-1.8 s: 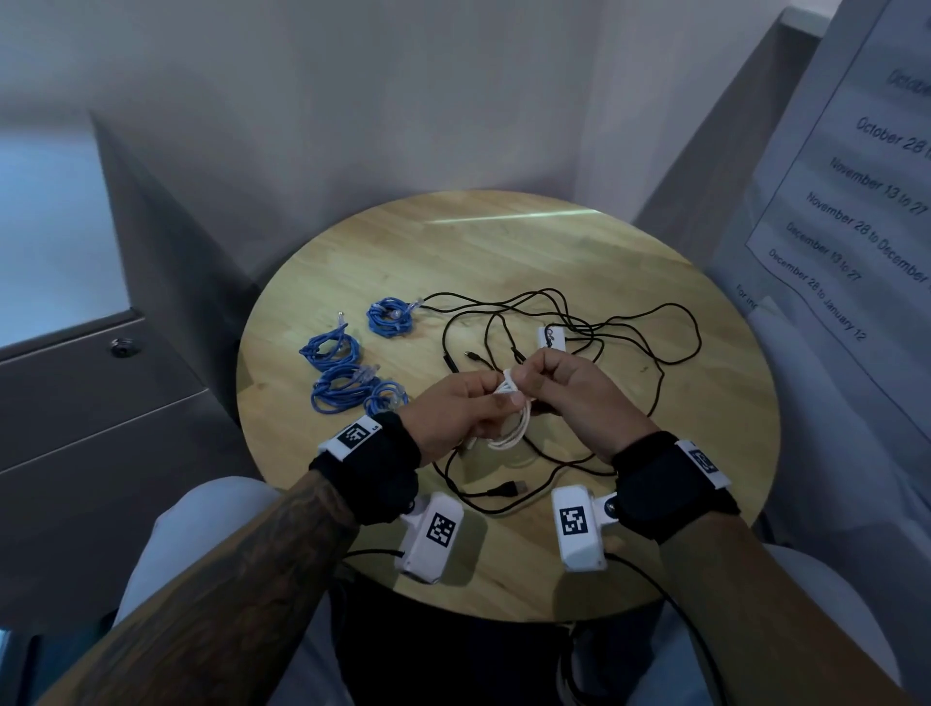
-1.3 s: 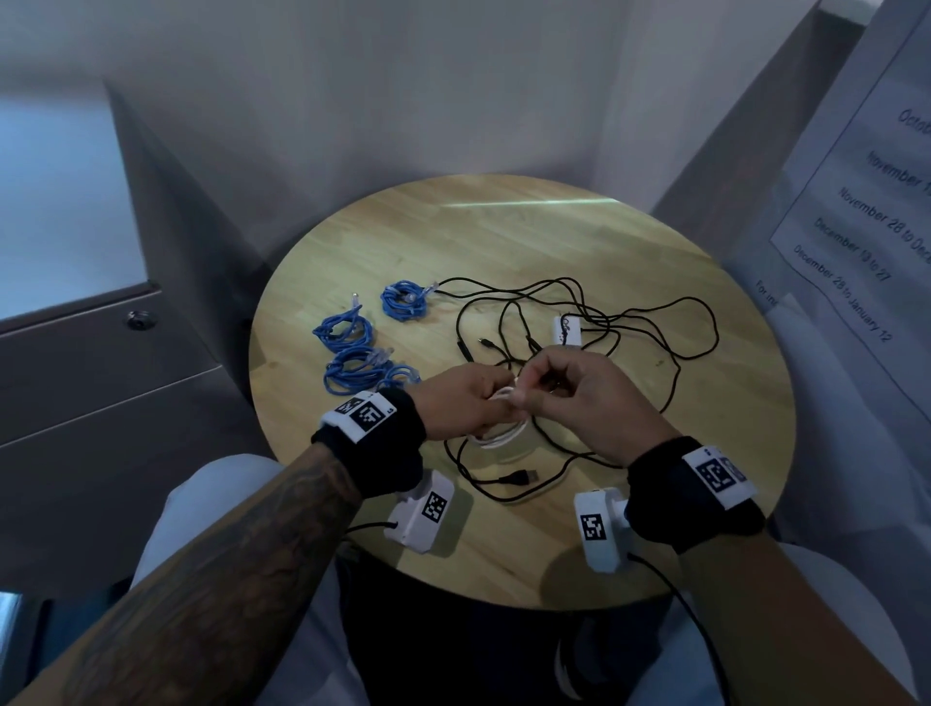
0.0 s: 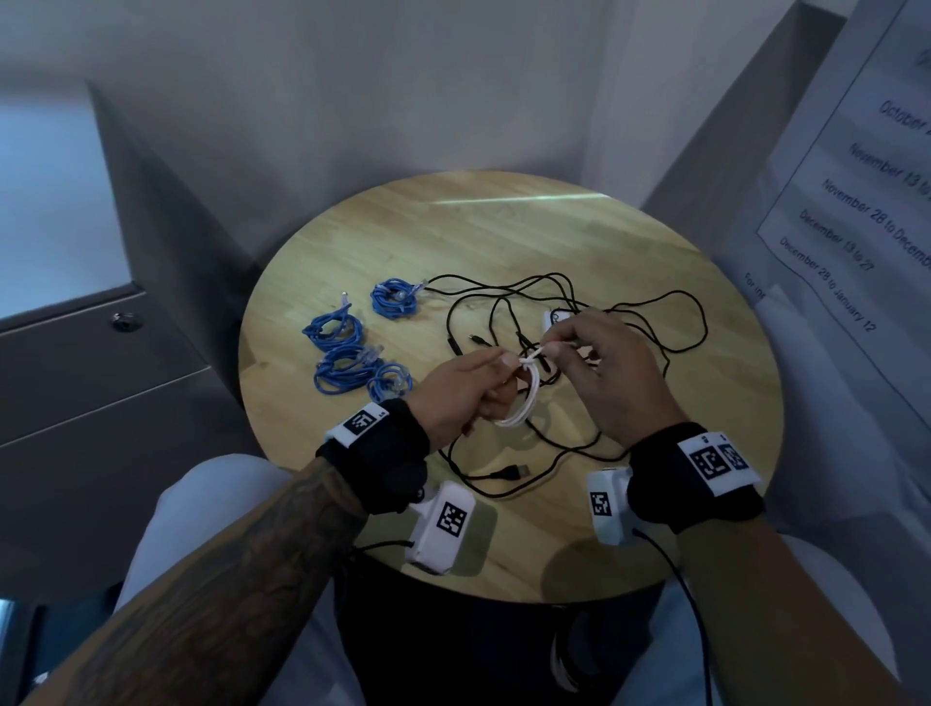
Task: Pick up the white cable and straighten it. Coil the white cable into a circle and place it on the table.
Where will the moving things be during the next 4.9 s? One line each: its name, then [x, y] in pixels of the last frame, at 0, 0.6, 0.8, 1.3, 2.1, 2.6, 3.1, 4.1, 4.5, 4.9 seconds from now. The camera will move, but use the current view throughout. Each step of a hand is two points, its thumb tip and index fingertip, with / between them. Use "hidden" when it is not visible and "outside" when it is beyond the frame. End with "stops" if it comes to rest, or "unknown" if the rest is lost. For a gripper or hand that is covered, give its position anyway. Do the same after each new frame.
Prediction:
white cable: [522, 393] [507, 394] [519, 397] [508, 375] [438, 324] [452, 337] [448, 352] [520, 349] [509, 350] [506, 324]
black USB cable: [509, 479] [509, 479] [509, 479] [509, 479] [522, 400] [542, 386] [545, 385] [570, 416] stops
left hand: [510, 357]/[513, 380] [504, 351]/[515, 360] [516, 364]/[534, 353] [494, 349]/[499, 353] [433, 305]/[426, 313] [438, 324]/[434, 327] [421, 332]/[417, 332] [510, 330]/[504, 335] [496, 332]/[495, 332] [488, 305]/[482, 312]
right hand: [550, 345]/[546, 350] [514, 367]/[523, 351] [525, 382]/[535, 353] [532, 333]/[531, 350] [537, 435]/[541, 433] [541, 413]/[555, 418] [540, 415]/[549, 412] [511, 336]/[525, 351] [519, 342]/[523, 345] [526, 328]/[519, 312]

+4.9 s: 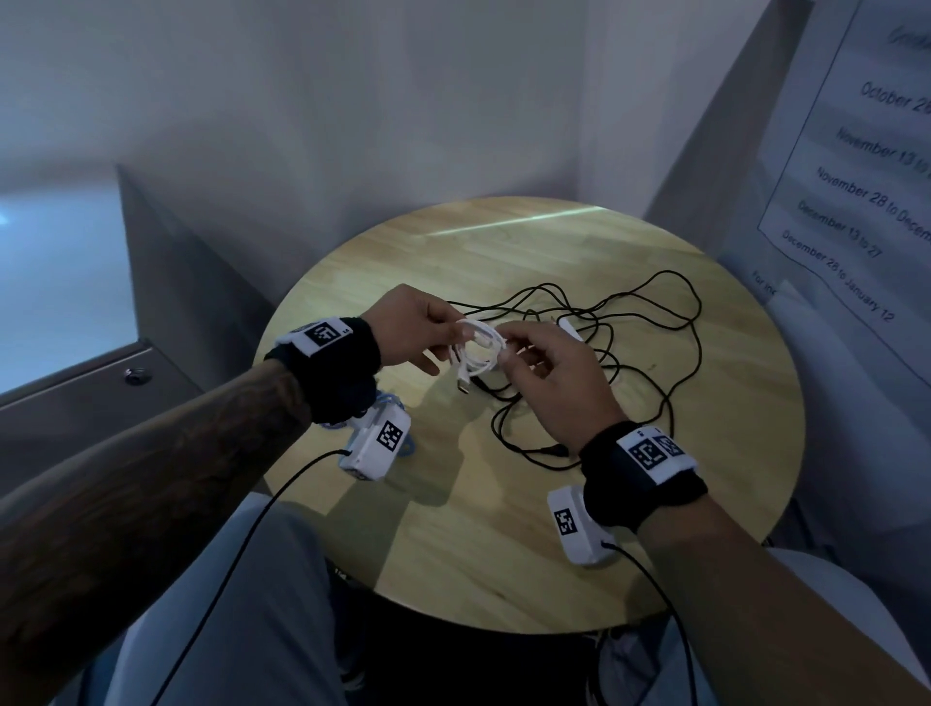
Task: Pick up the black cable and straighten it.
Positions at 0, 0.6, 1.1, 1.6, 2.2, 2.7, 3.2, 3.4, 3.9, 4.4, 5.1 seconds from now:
white cable: [479, 349] [428, 372] hidden hidden hidden [413, 375] stops
black cable with white charger: [569, 330] [567, 335] [569, 304] [559, 277] [533, 277] [444, 188] [405, 166] [412, 155] [413, 114] [410, 166] [450, 271]
left hand: [468, 331]/[465, 337] [414, 362]/[416, 360] [561, 278]/[546, 285] [533, 273]/[525, 272] [547, 288]/[539, 285] [409, 108]/[407, 149] [297, 77]/[297, 131] [350, 48]/[337, 110] outside/[306, 40] [302, 39]/[315, 79] [411, 180]/[428, 174]
right hand: [503, 351]/[496, 336] [553, 343]/[575, 344] [575, 322]/[577, 293] [651, 298]/[651, 312] [580, 246]/[567, 273] [586, 268]/[564, 320] [648, 270]/[631, 310] [651, 227]/[633, 266] [627, 284]/[631, 301] [644, 348]/[651, 373] [475, 329]/[451, 350]

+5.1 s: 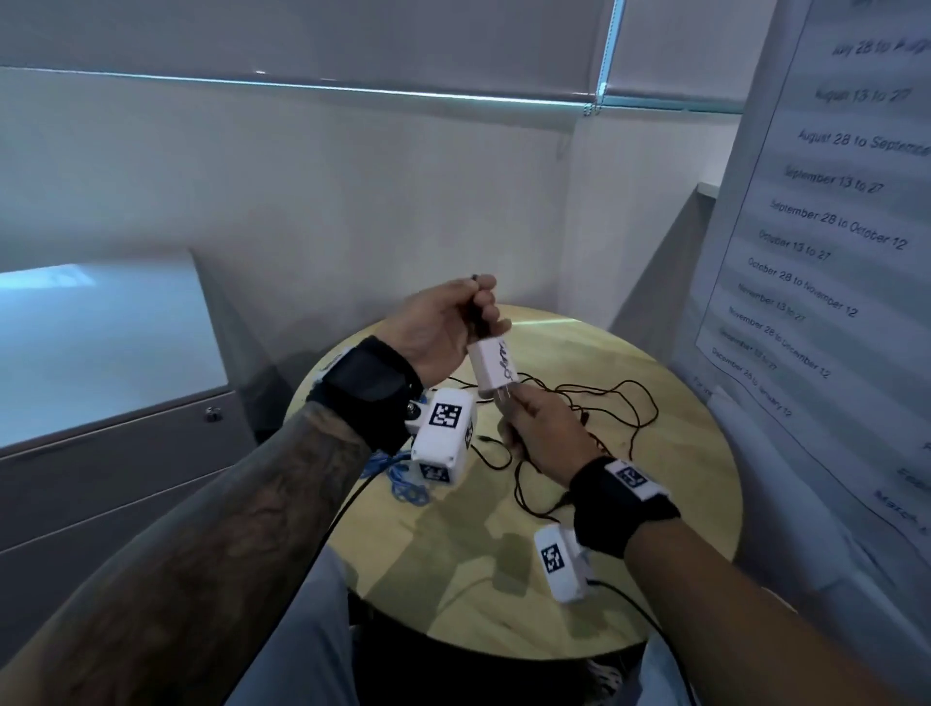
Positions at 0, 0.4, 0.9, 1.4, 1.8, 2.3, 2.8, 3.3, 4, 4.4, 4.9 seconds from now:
black cable with white charger: [487, 349] [471, 370] [524, 402] [472, 400] [502, 463] [451, 411] [484, 464] [448, 418] [440, 412] [490, 467] [481, 463]
left hand: [479, 290]/[492, 288] [470, 328]/[485, 330] [521, 392]/[528, 427] [451, 366]/[465, 358] [510, 435]/[528, 458] [429, 387]/[443, 382] [492, 427]/[508, 444] [432, 397]/[446, 394] [411, 387]/[429, 381] [497, 440]/[504, 466] [481, 414]/[479, 438]
right hand: [503, 391]/[486, 404] [495, 418]/[505, 442] [576, 348]/[591, 377] [509, 466]/[506, 491] [542, 400]/[541, 416] [482, 471]/[480, 490] [522, 418]/[515, 428] [481, 472]/[480, 486] [479, 475]/[471, 488] [513, 434]/[507, 443] [493, 456]/[491, 465]

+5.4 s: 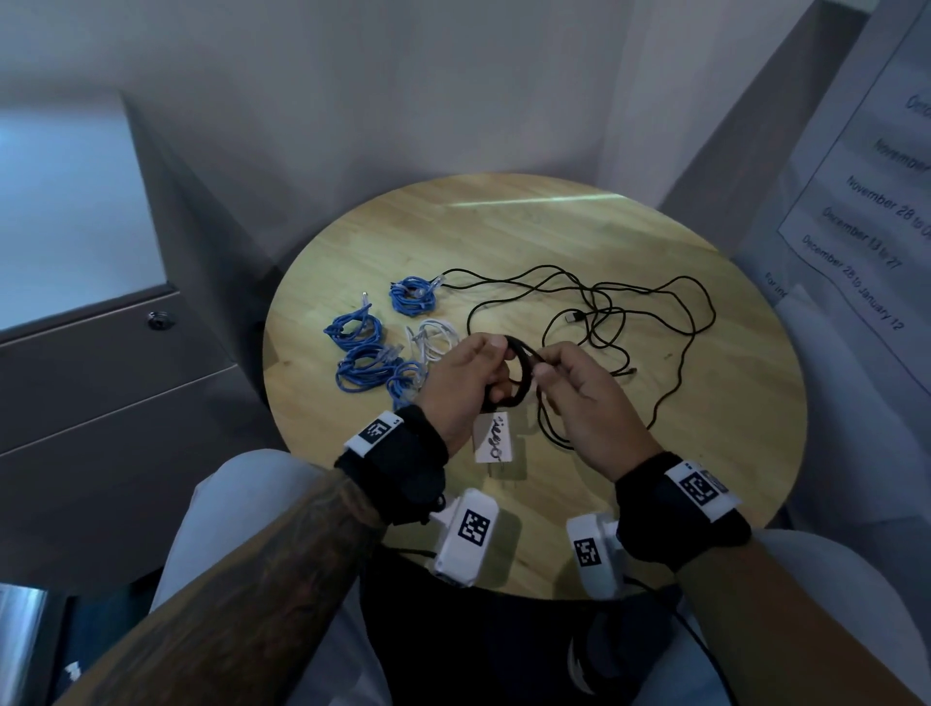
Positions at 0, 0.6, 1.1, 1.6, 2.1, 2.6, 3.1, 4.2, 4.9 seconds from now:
black cable with white charger: [502, 389] [515, 406] [524, 408] [534, 407] [534, 409] [536, 401] [564, 396] [526, 389] [531, 395]
left hand: [498, 341]/[508, 362] [515, 355]/[525, 373] [522, 362]/[540, 363] [543, 377]/[534, 386] [551, 384]/[546, 377] [545, 383]/[534, 398] [565, 379]/[571, 386] [524, 353]/[529, 356] [516, 342]/[526, 352]
right hand: [537, 367]/[531, 380] [543, 374]/[539, 364] [529, 351]/[540, 356] [549, 353]/[551, 367] [556, 352]/[553, 368] [546, 356]/[550, 378] [588, 310]/[587, 339] [532, 365]/[535, 377] [558, 354]/[564, 356]

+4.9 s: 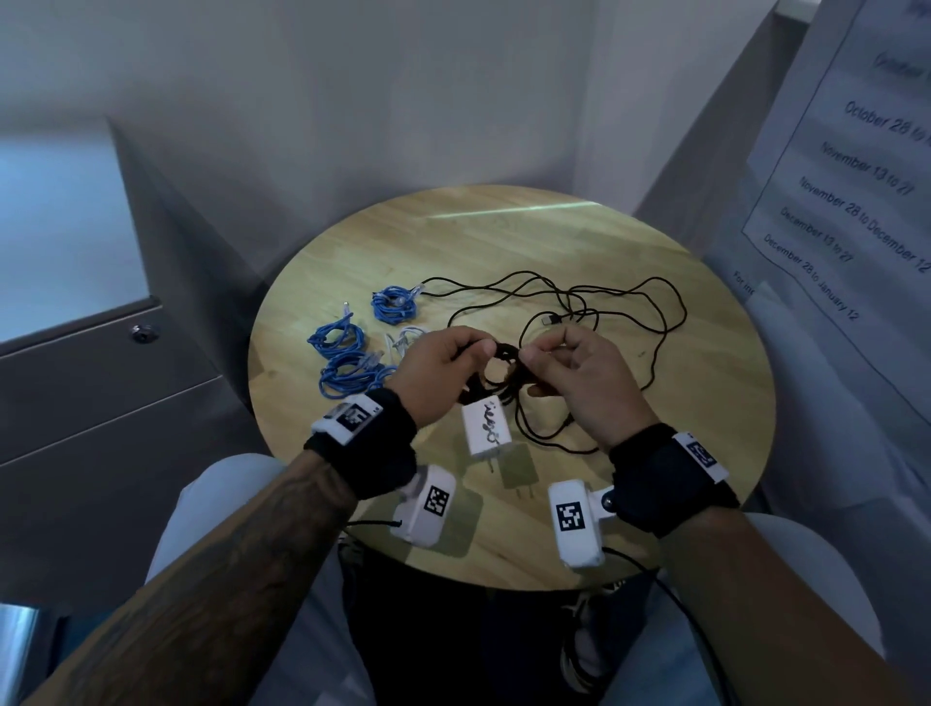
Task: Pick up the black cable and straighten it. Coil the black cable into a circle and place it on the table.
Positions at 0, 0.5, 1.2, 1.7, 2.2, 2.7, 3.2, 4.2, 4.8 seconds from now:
black cable with white charger: [493, 389] [473, 425] stops
long black cable: [531, 288] [531, 288] [570, 296] [617, 302] [648, 154] [611, 121] outside outside outside
left hand: [487, 343]/[497, 351] [478, 381]/[474, 390] [540, 281]/[540, 284] [609, 303]/[607, 307] [634, 157]/[616, 189] [654, 147]/[649, 188] outside outside outside
right hand: [525, 352]/[532, 353] [512, 393]/[524, 391] [590, 343]/[586, 345] [623, 311]/[629, 309] [679, 152]/[672, 150] outside [543, 255]/[551, 286] [575, 303]/[575, 296] [541, 255]/[542, 271]

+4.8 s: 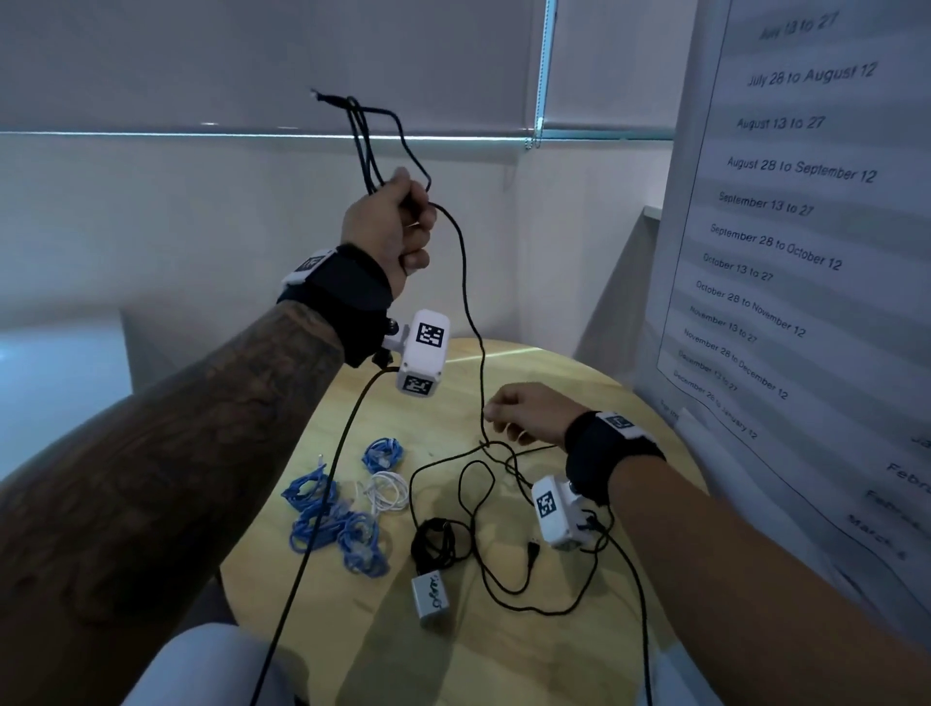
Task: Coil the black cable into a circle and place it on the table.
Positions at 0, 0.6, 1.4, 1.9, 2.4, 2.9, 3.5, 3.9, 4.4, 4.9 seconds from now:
long black cable: [428, 204] [425, 256] [484, 271] [479, 272] [431, 212] [444, 178] [381, 156] [502, 338] [472, 293] [418, 242]
black USB cable: [509, 556] [509, 556] [509, 556] [509, 556] [509, 556] [509, 556] [509, 556] [509, 556] [495, 527] [513, 530]
left hand: [401, 174]/[419, 202] [415, 237]/[428, 253] [479, 263]/[498, 275] [476, 262]/[492, 273] [423, 204]/[445, 212] [439, 167]/[458, 175] [375, 140]/[391, 153] [498, 370]/[506, 374] [487, 298]/[501, 306] [428, 246]/[440, 250]
right hand: [487, 406]/[489, 419] [490, 377]/[481, 393] [504, 376]/[507, 372] [505, 389]/[515, 354] [564, 446]/[558, 447] [496, 408]/[497, 380] [455, 394]/[443, 400] [535, 303]/[528, 308] [517, 386]/[506, 405] [563, 440]/[561, 456]

